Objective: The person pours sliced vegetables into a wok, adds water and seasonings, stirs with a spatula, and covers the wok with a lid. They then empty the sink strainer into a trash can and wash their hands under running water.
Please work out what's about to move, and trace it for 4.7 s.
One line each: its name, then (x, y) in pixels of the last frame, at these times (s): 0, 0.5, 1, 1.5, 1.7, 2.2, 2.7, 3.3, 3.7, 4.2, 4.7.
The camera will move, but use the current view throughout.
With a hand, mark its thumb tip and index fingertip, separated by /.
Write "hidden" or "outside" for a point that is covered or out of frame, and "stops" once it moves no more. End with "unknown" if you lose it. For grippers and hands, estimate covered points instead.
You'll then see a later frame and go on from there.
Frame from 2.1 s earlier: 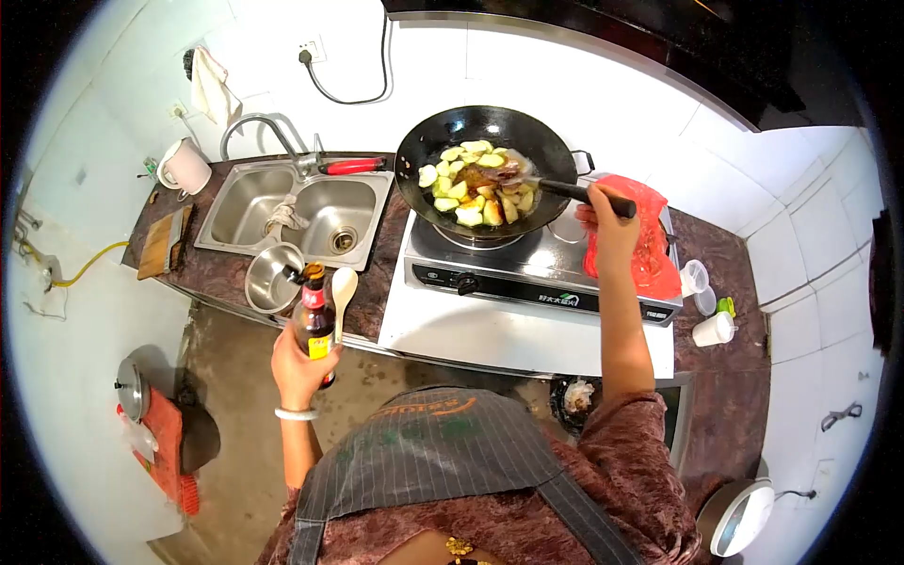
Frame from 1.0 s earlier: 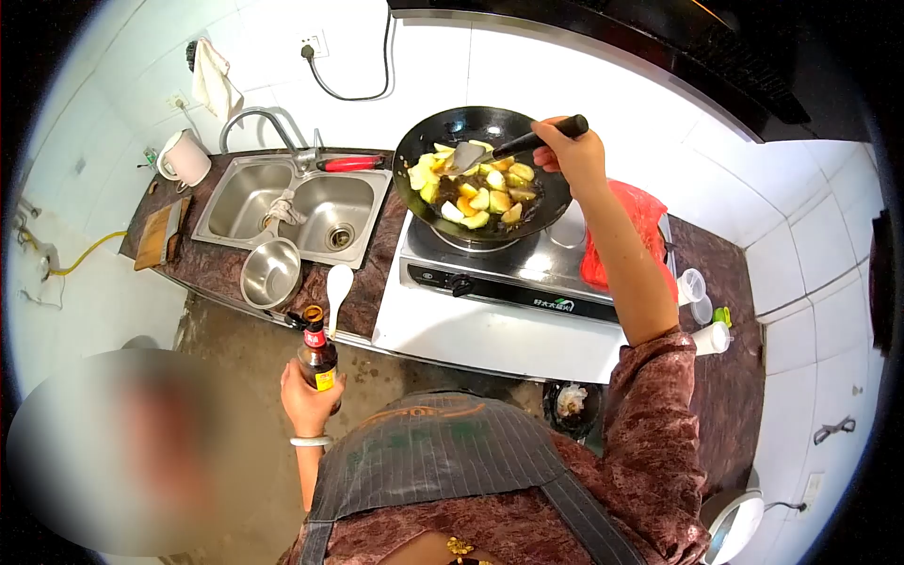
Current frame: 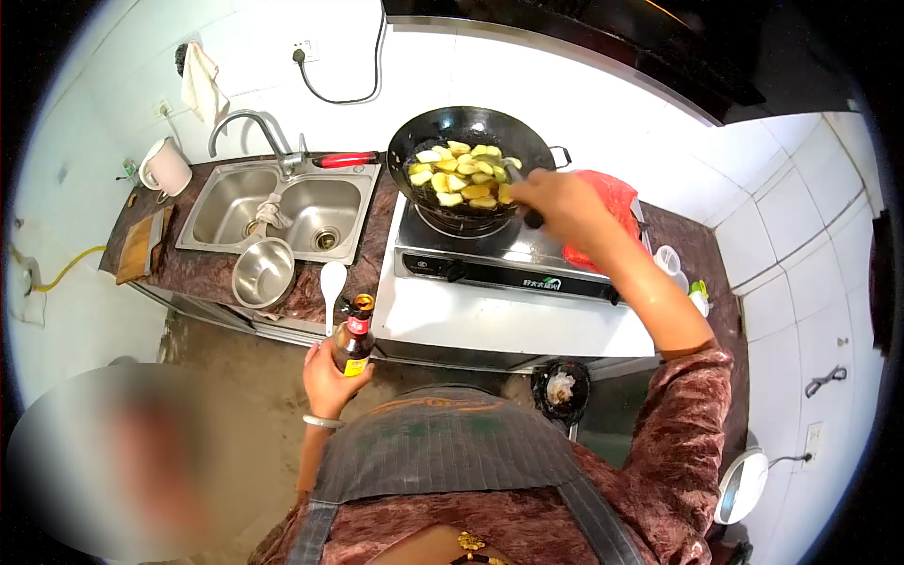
metal spatula with dark handle: (521, 194) (476, 206) stops
brown sauce bottle with yellow label: (355, 343) (426, 337) (512, 347) (679, 331) (708, 309) (695, 207) (667, 216) (659, 217) (673, 222) stops
small clear plastic spoon: hidden hidden hidden hidden hidden hidden (709, 306) (717, 306) (719, 310) stops
left hand: (369, 366)/(345, 345) (430, 366)/(414, 335) (510, 371)/(498, 339) (655, 348)/(660, 320) (687, 321)/(693, 294) (700, 224)/(694, 206) (673, 231)/(665, 213) (661, 228)/(648, 218) (724, 282)/(722, 278) (722, 292)/(720, 288) (702, 314)/(705, 308)
right hand: (535, 211)/(519, 194) (500, 258)/(490, 238) (560, 331)/(583, 306) (710, 316)/(704, 302) (739, 298)/(727, 289) (708, 324)/(708, 323) (709, 310)/(713, 308) (724, 317)/(724, 318) (730, 319)/(729, 319) (734, 328)/(735, 328) (726, 326)/(728, 327)

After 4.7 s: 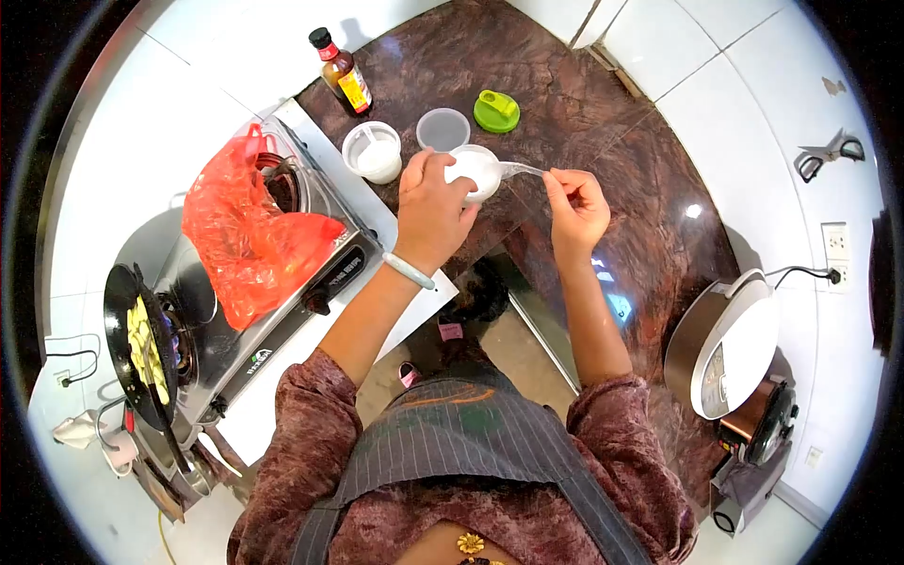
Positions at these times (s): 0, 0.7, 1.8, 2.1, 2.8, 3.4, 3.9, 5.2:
small clear plastic spoon: (518, 168) (524, 160) (503, 168) (504, 161) (486, 165) (498, 168) (508, 179) (500, 316)
left hand: (471, 204)/(470, 191) (482, 201)/(479, 193) (451, 215)/(476, 226) (457, 230)/(477, 239) (481, 270)/(480, 268) (476, 260)/(477, 260) (475, 269)/(476, 269) (440, 378)/(436, 381)
right hand: (550, 179)/(556, 179) (553, 171)/(560, 169) (519, 168)/(521, 163) (532, 163)/(535, 156) (508, 173)/(512, 162) (524, 167)/(527, 160) (548, 171)/(551, 169) (513, 307)/(517, 310)

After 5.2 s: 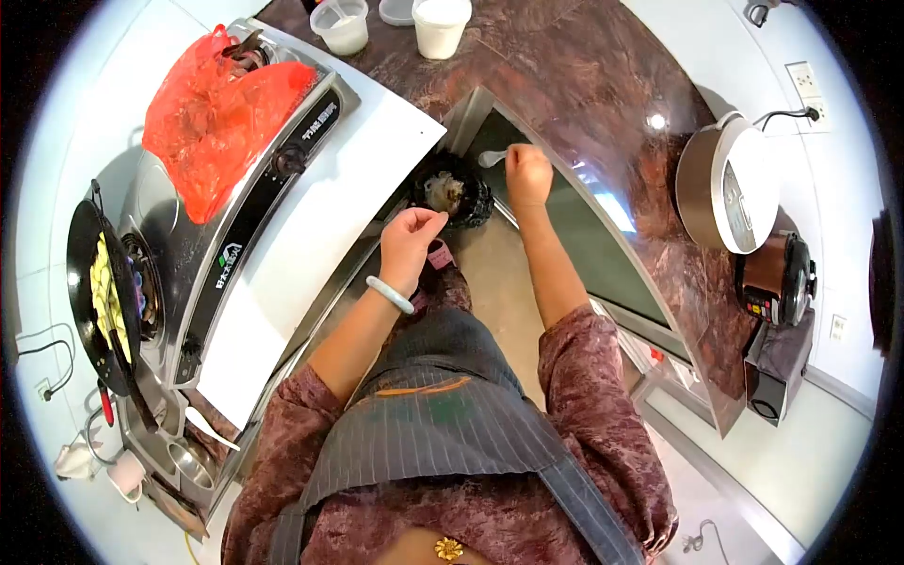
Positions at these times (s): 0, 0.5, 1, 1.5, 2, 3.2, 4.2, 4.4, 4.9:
small clear plastic spoon: (496, 157) (517, 169) (581, 184) (556, 55) outside outside (428, 33) (414, 45) (463, 66)
left hand: (444, 215)/(441, 223) (440, 234)/(436, 239) (478, 201)/(474, 202) (486, 182)/(480, 185) (379, 194)/(382, 195) (404, 81)/(399, 87) (396, 38)/(389, 46) (400, 67)/(386, 71) (453, 85)/(438, 82)
right hand: (507, 144)/(513, 147) (550, 172)/(552, 175) (627, 206)/(635, 211) (611, 66)/(610, 66) outside outside outside/(432, 2) (413, 20)/(411, 24) (464, 32)/(469, 36)

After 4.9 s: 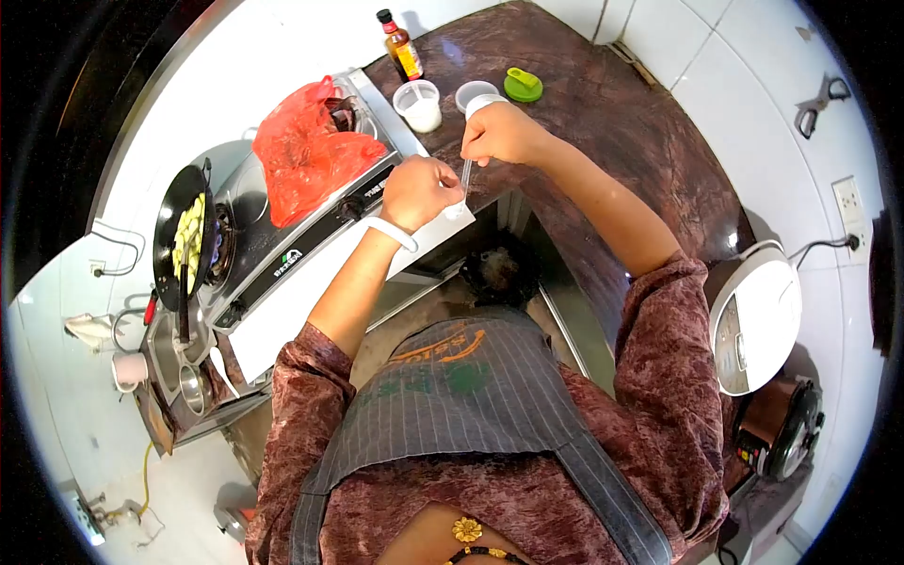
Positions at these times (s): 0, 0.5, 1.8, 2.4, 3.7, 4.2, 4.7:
small clear plastic spoon: (465, 181) (499, 170) hidden hidden hidden hidden hidden
green plastic lid: (523, 86) (523, 86) (518, 83) (520, 74) (479, 111) stops
round clear plastic lid: (475, 95) (475, 95) (475, 95) (475, 95) (473, 102) (406, 97) (419, 100)
left hand: (459, 193)/(452, 188) (475, 160)/(472, 161) (489, 242)/(484, 246) (501, 245)/(497, 247) (507, 245)/(506, 244) (512, 243)/(511, 242) (513, 238)/(511, 239)
right hand: (469, 154)/(476, 156) (521, 136)/(523, 137) (523, 74)/(525, 80) (519, 67)/(528, 65) (481, 112)/(463, 84) (420, 104)/(385, 82) (430, 110)/(390, 86)

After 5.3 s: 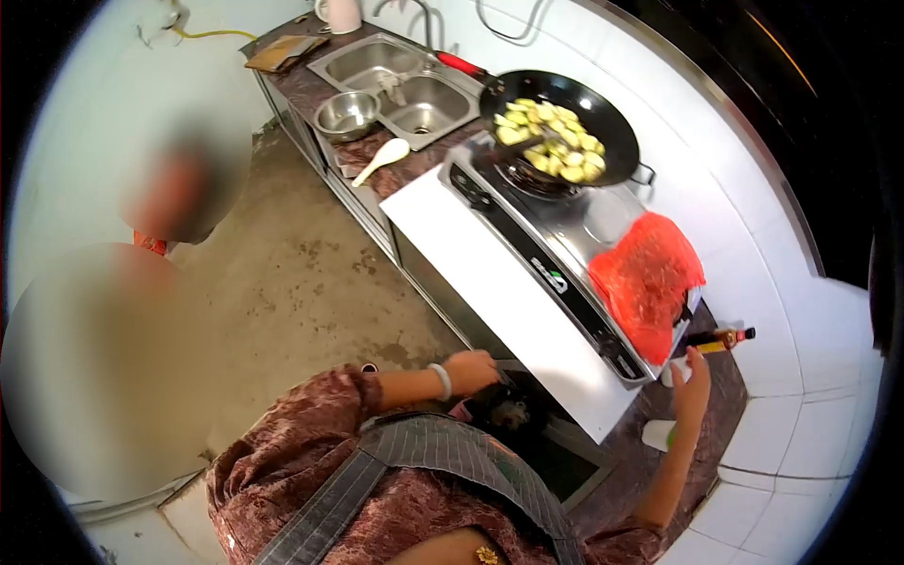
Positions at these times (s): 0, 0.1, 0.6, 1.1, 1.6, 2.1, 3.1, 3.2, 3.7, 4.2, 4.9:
chrome faucet lever: hidden (442, 46) (442, 46) (442, 46) (438, 41) (447, 55) (451, 56) (452, 58) (421, 52) stops
left hand: (487, 382)/(489, 380) (429, 345)/(431, 342) (220, 270)/(220, 275) (221, 159)/(221, 164) (320, 56)/(320, 61) (372, 61)/(375, 63) (365, 49)/(363, 53) (354, 45)/(354, 48) (233, 84)/(235, 88) (187, 164)/(188, 169) (169, 226)/(168, 225)
right hand: (675, 368)/(690, 350) (629, 356)/(643, 342) (333, 220)/(340, 221) (346, 63)/(349, 72) (430, 55)/(440, 51) (446, 58)/(452, 60) (452, 51)/(460, 53) (452, 52)/(461, 53) (409, 69)/(416, 65) (282, 66)/(285, 65) (177, 125)/(180, 127)

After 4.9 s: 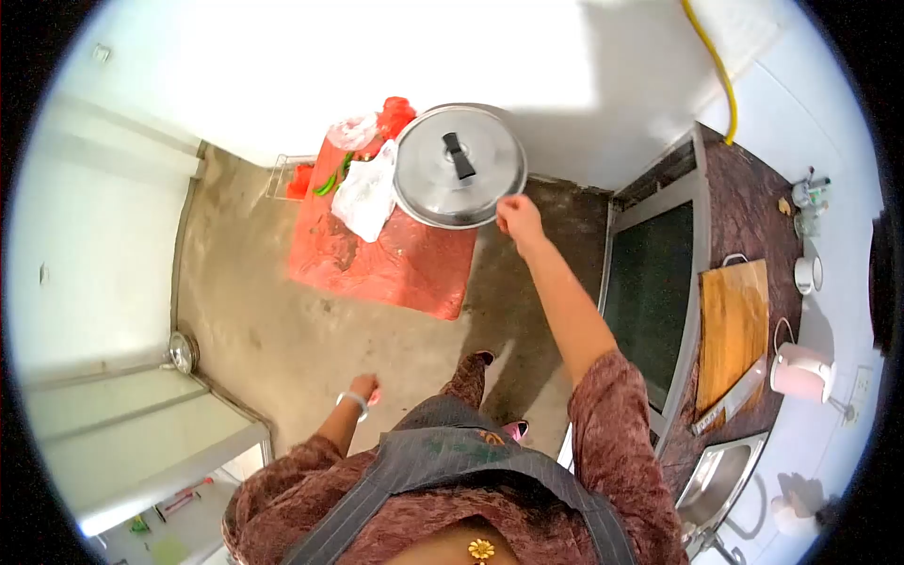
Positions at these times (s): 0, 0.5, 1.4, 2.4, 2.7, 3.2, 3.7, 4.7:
steel wok lid with black handle: (459, 165) (459, 165) (701, 552) outside outside outside outside outside
left hand: (374, 374)/(375, 384) (355, 453)/(359, 459) (462, 304)/(451, 312) outside outside unknown
right hand: (496, 199)/(499, 206) (461, 153)/(459, 158) outside outside outside outside outside outside

